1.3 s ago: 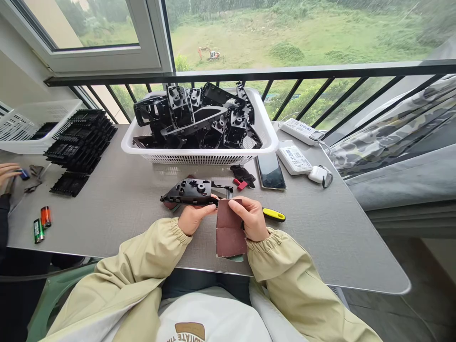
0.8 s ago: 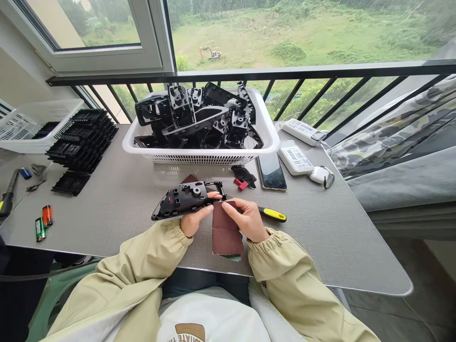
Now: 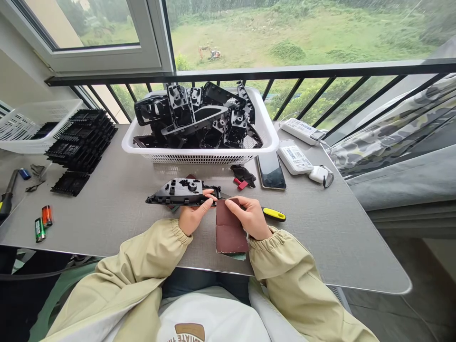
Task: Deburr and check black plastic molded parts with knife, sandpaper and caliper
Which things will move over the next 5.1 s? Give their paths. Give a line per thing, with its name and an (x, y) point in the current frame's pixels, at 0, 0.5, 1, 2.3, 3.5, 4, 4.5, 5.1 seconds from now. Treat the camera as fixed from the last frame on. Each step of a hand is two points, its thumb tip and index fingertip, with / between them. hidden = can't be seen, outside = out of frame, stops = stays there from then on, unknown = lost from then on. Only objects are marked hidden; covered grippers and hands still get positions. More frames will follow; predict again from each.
black plastic molded part: (183, 193) (184, 200) (183, 197) (226, 196) (193, 180) (203, 183) (208, 187) (207, 185)
folded maroon sandpaper sheet: (230, 227) (227, 226) (233, 225) (251, 211) (228, 231) (243, 224) (247, 220) (237, 225)
left hand: (212, 200)/(215, 195) (212, 204)/(221, 194) (214, 204)/(218, 193) (227, 235)/(227, 204) (211, 197)/(205, 195) (214, 203)/(208, 191) (212, 205)/(210, 196) (208, 199)/(208, 194)
right hand: (225, 201)/(227, 212) (223, 201)/(225, 212) (226, 198)/(229, 209) (249, 185)/(238, 193) (221, 206)/(225, 216) (235, 194)/(234, 202) (241, 190)/(239, 198) (232, 195)/(235, 205)

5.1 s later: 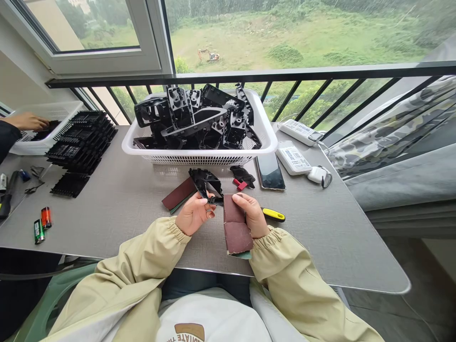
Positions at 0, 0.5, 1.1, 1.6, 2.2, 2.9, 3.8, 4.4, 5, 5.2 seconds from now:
black plastic molded part: (207, 185) (207, 182) (206, 181) (198, 177) (203, 179) (209, 184) (209, 212) (209, 221) (207, 227) (207, 229)
folded maroon sandpaper sheet: (237, 225) (233, 225) (227, 227) (229, 229) (231, 232) (237, 224) (232, 243) (236, 228) (234, 225) (232, 229)
left hand: (208, 200)/(207, 195) (209, 197)/(201, 185) (207, 196)/(207, 199) (212, 202)/(213, 203) (212, 203)/(213, 204) (221, 215)/(211, 212) (206, 193)/(201, 183) (211, 195)/(206, 191) (216, 199)/(209, 194) (217, 199)/(210, 195)
right hand: (232, 195)/(235, 206) (229, 196)/(232, 206) (224, 200)/(227, 211) (226, 202)/(228, 213) (226, 203)/(228, 213) (234, 194)/(234, 203) (217, 212)/(221, 221) (228, 199)/(231, 210) (226, 199)/(233, 212) (222, 202)/(230, 214)

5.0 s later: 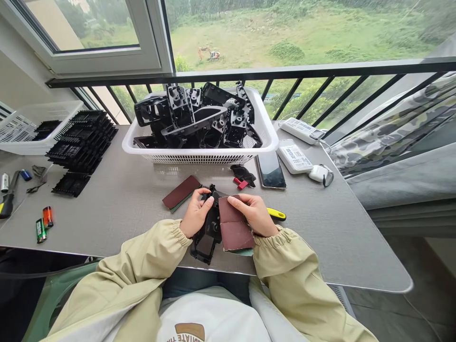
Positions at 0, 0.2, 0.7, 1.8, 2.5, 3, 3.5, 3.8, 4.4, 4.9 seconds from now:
black plastic molded part: (208, 226) (207, 228) (209, 228) (211, 225) (208, 224) (209, 223) (208, 217) (202, 210) (203, 202) (200, 199)
folded maroon sandpaper sheet: (235, 224) (232, 228) (236, 222) (235, 227) (231, 225) (236, 221) (238, 191) (236, 170) stops
left hand: (216, 198)/(210, 194) (217, 198)/(211, 194) (216, 197)/(210, 194) (216, 200)/(204, 191) (215, 196)/(206, 191) (214, 196)/(205, 191) (203, 189)/(196, 186) (187, 183)/(187, 181) (208, 190)/(198, 178) (186, 175)/(201, 178)
right hand: (226, 198)/(234, 211) (223, 201)/(230, 213) (227, 197)/(236, 209) (227, 197)/(227, 207) (224, 198)/(228, 209) (227, 196)/(232, 208) (252, 179)/(250, 182) (230, 186)/(232, 182) (200, 208)/(203, 213) (241, 178)/(236, 170)

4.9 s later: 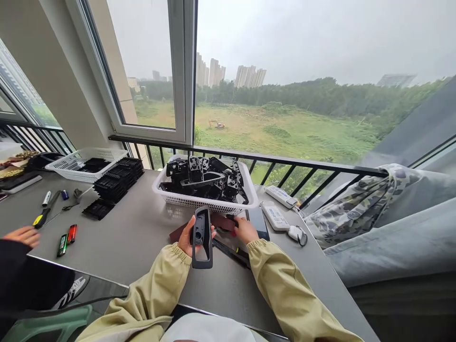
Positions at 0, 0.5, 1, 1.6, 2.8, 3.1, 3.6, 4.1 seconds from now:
black plastic molded part: (202, 237) (209, 218) (214, 207) (212, 205) (209, 204) (215, 208) (220, 208) (220, 210)
small black cloth: (234, 220) (244, 225) (249, 200) (225, 181) (218, 194) (237, 175) (236, 176) (228, 177)
left hand: (195, 215)/(206, 219) (203, 197)/(217, 200) (207, 188)/(219, 189) (207, 188)/(214, 187) (205, 189)/(215, 191) (212, 190)/(224, 192) (214, 192)/(226, 190) (213, 194)/(226, 191)
right hand: (237, 227)/(233, 219) (241, 223)/(238, 221) (250, 205)/(248, 204) (225, 189)/(218, 185) (220, 205)/(212, 199) (234, 186)/(229, 179) (234, 182)/(229, 175) (230, 186)/(223, 178)

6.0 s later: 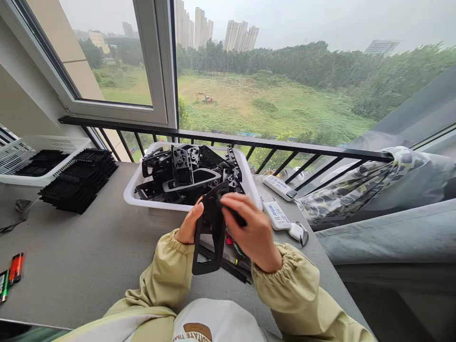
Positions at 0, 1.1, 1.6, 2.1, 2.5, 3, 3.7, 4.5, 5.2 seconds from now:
black plastic molded part: (210, 229) hidden hidden (206, 220) (201, 215) (204, 211) (210, 205) (214, 221) (216, 222)
small black cloth: (230, 209) (201, 237) (211, 246) (209, 255) (215, 248) (211, 242) (221, 229) (231, 216) (241, 220)
right hand: (226, 209)/(216, 204) (206, 236)/(191, 234) (208, 239)/(195, 239) (200, 250)/(194, 253) (214, 253)/(204, 256) (214, 244)/(204, 246) (208, 232)/(206, 221) (230, 215)/(219, 208) (234, 216)/(226, 210)

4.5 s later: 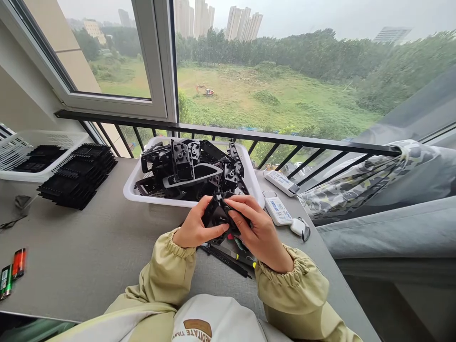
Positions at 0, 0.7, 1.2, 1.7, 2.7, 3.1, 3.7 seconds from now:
black plastic molded part: (216, 217) (217, 219) (217, 223) (216, 221) (213, 230) (212, 222) (211, 223)
small black cloth: (234, 212) (244, 216) (248, 218) (244, 219) (231, 211) (242, 216) (233, 212)
left hand: (229, 227)/(224, 206) (231, 223)/(219, 208) (222, 212)/(214, 200) (221, 217)/(214, 201) (230, 222)/(216, 205) (225, 220)/(214, 204) (225, 224)/(220, 201)
right hand: (233, 211)/(221, 204) (236, 212)/(228, 206) (241, 211)/(237, 205) (235, 214)/(231, 209) (229, 211)/(218, 205) (233, 211)/(225, 206) (230, 203)/(224, 202)

